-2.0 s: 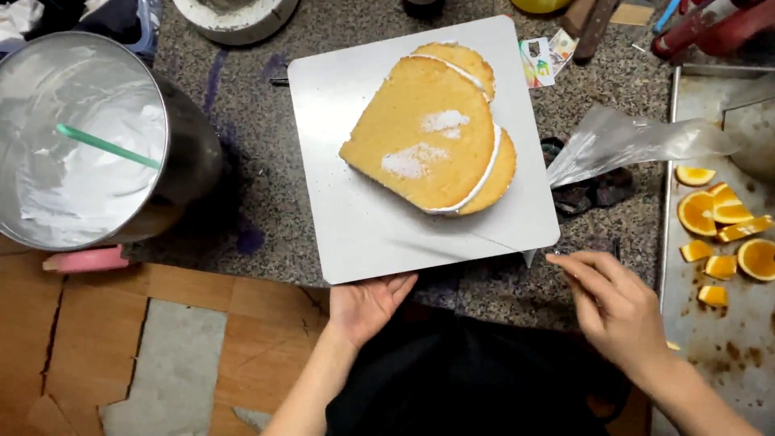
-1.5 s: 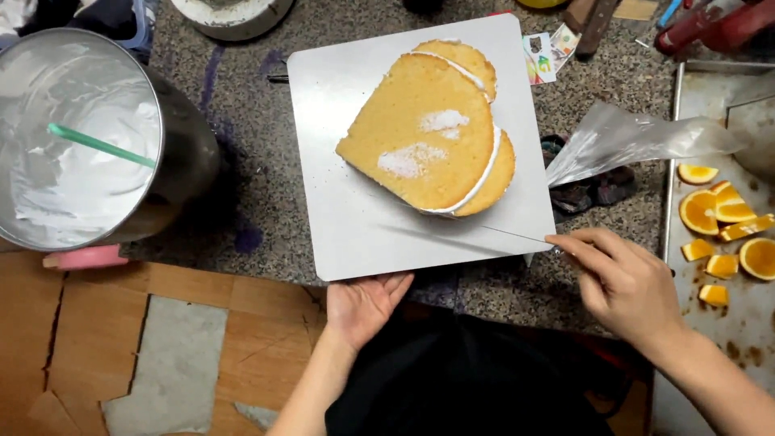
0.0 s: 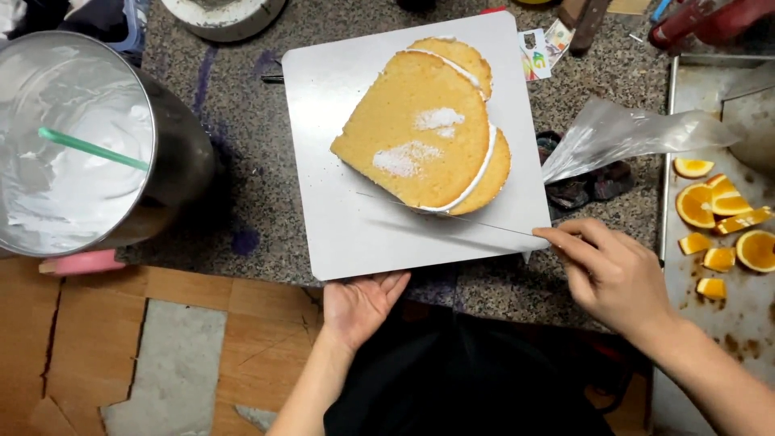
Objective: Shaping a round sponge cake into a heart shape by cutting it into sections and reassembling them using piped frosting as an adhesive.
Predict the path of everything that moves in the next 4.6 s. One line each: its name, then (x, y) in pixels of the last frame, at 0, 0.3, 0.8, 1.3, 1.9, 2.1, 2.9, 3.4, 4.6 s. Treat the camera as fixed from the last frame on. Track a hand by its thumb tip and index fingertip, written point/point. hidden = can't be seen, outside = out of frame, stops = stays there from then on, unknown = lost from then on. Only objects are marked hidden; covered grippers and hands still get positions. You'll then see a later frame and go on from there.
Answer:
heart-shaped sponge cake: (424, 127) (424, 127) (420, 148) (421, 146) (412, 143) stops
long serrated knife with black handle: (503, 229) (532, 237) (608, 172) (542, 282) (537, 283) (539, 284) (529, 263) (562, 279) (603, 222)
left hand: (344, 255)/(381, 240) (342, 253)/(378, 238) (293, 239)/(328, 224) (345, 250)/(381, 247) (356, 252)/(390, 248) (357, 251)/(391, 249) (358, 250)/(395, 248) (360, 251)/(398, 248) (286, 247)/(320, 228)
right hand: (577, 256)/(543, 233) (588, 257)/(562, 237) (610, 279)/(616, 247) (571, 353)/(568, 312) (570, 352)/(566, 309) (571, 350)/(567, 309) (564, 337)/(560, 298) (585, 355)/(583, 324) (581, 316)/(593, 292)

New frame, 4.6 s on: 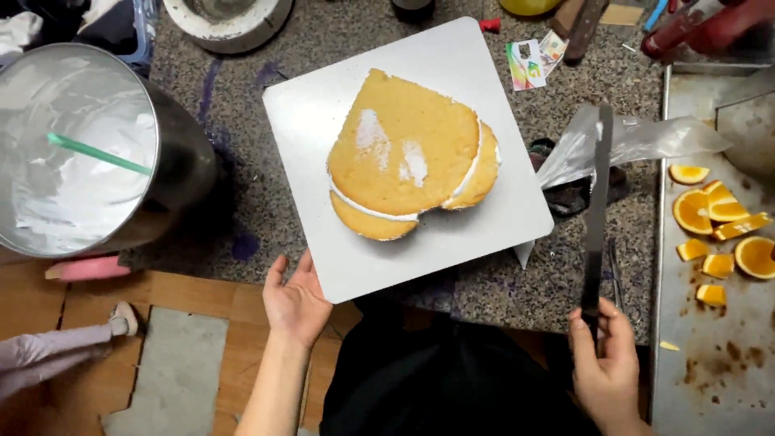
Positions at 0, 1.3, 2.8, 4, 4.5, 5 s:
long serrated knife with black handle: (597, 230) (502, 263) (450, 268) (477, 273) (495, 271) (570, 280)
left hand: (285, 253)/(319, 235) (362, 231)/(348, 230) (350, 228)/(341, 233) (333, 221)/(334, 212) (330, 221)/(338, 210) (347, 232)/(343, 217)
right hand: (577, 323)/(588, 299) (557, 280)/(554, 288) (493, 298)/(489, 287) (531, 308)/(526, 306) (559, 300)/(553, 299) (630, 308)/(624, 311)

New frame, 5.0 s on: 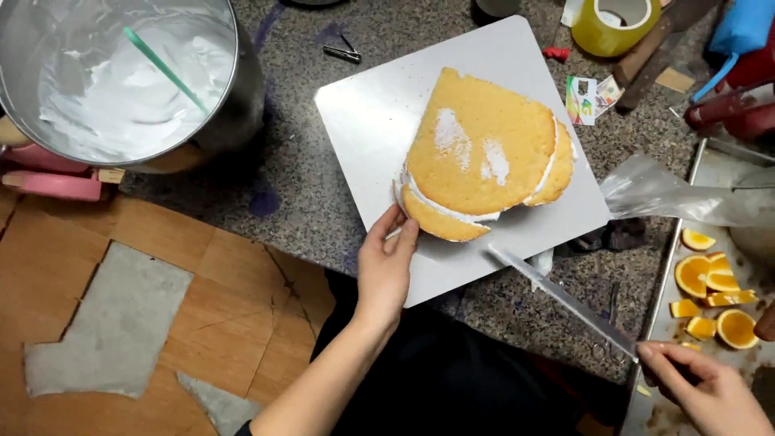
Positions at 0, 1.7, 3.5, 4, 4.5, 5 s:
square silver cake board: (461, 161) (447, 166) hidden (447, 150) (454, 154) (450, 157)
heart-shaped sponge cake: (484, 155) (472, 153) hidden (456, 137) (468, 147) (460, 147)
long serrated knife with black handle: (587, 316) outside outside stops
palette knife with wooden handle: (767, 322) (767, 322) outside (766, 199) (587, 171) (341, 231)
left hand: (413, 221)/(398, 204) (352, 231)/(380, 221) unknown
right hand: (642, 354)/(631, 356) outside outside outside (651, 208)/(654, 130) (415, 220)/(375, 214)

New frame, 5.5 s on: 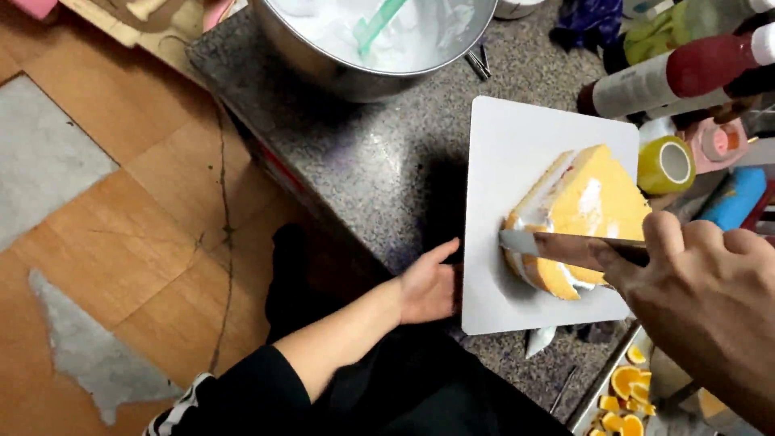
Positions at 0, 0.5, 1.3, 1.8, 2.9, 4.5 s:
palette knife with wooden handle: (612, 252) (612, 231) (636, 171) (606, 234) (617, 288) hidden
left hand: (460, 240)/(498, 270) (462, 241)/(495, 271) (458, 237)/(496, 270) (438, 221)/(485, 247) (423, 203)/(465, 223) (428, 198)/(464, 209)
right hand: (620, 248)/(594, 232) (614, 248)/(597, 222) (641, 187)/(652, 157) (608, 259)/(618, 218) (637, 298)/(601, 267) unknown

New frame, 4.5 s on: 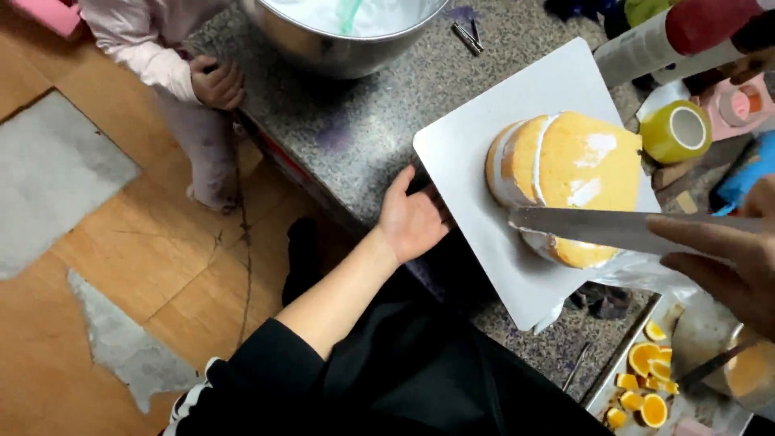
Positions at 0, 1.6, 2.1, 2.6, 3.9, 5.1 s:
square silver cake board: (542, 184) (546, 184) (558, 181) (557, 179) (556, 186) (550, 185)
heart-shaped sponge cake: (569, 184) (569, 180) (577, 171) (578, 157) (577, 164) (568, 159)
palette knife with wooden handle: hidden hidden hidden (705, 284) (653, 357) (627, 281)
left hand: (415, 165)/(451, 174) (428, 187)/(473, 206) (421, 181)/(461, 197) (424, 191)/(458, 199) (442, 211)/(465, 221) (433, 196)/(456, 198)

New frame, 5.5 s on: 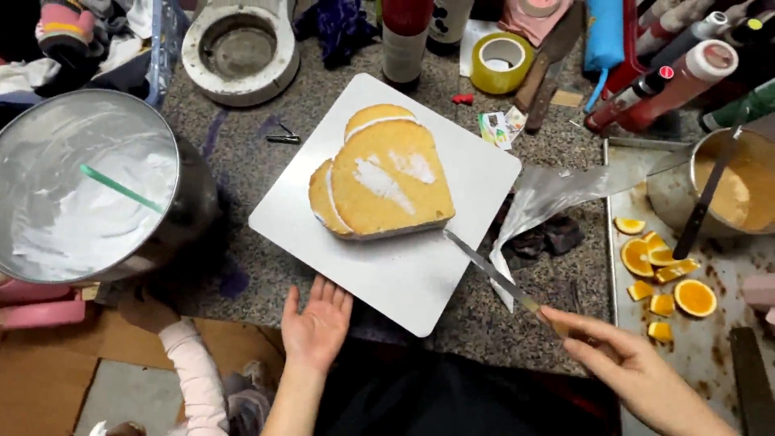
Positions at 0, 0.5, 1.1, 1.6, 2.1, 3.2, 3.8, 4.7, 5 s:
square silver cake board: (386, 201) (377, 199) (362, 195) (383, 198) (394, 206) stops
heart-shaped sponge cake: (379, 174) (371, 177) (353, 180) (373, 182) (380, 196) (402, 198) stops
long serrated knife with black handle: (708, 191) (708, 191) (708, 191) (716, 178) hidden (498, 321) (497, 325) (484, 313) (479, 302)
palette knife with wooden handle: (533, 305) (714, 295) outside (706, 271) stops
left hand: (294, 284)/(320, 268) (294, 284)/(320, 269) (301, 295)/(326, 282) (328, 303)/(359, 300) (310, 292)/(343, 281) (324, 288)/(360, 282) stops
right hand: (567, 345)/(544, 309) (687, 308)/(674, 281) (746, 183)/(771, 169) (684, 203)/(705, 185) unknown

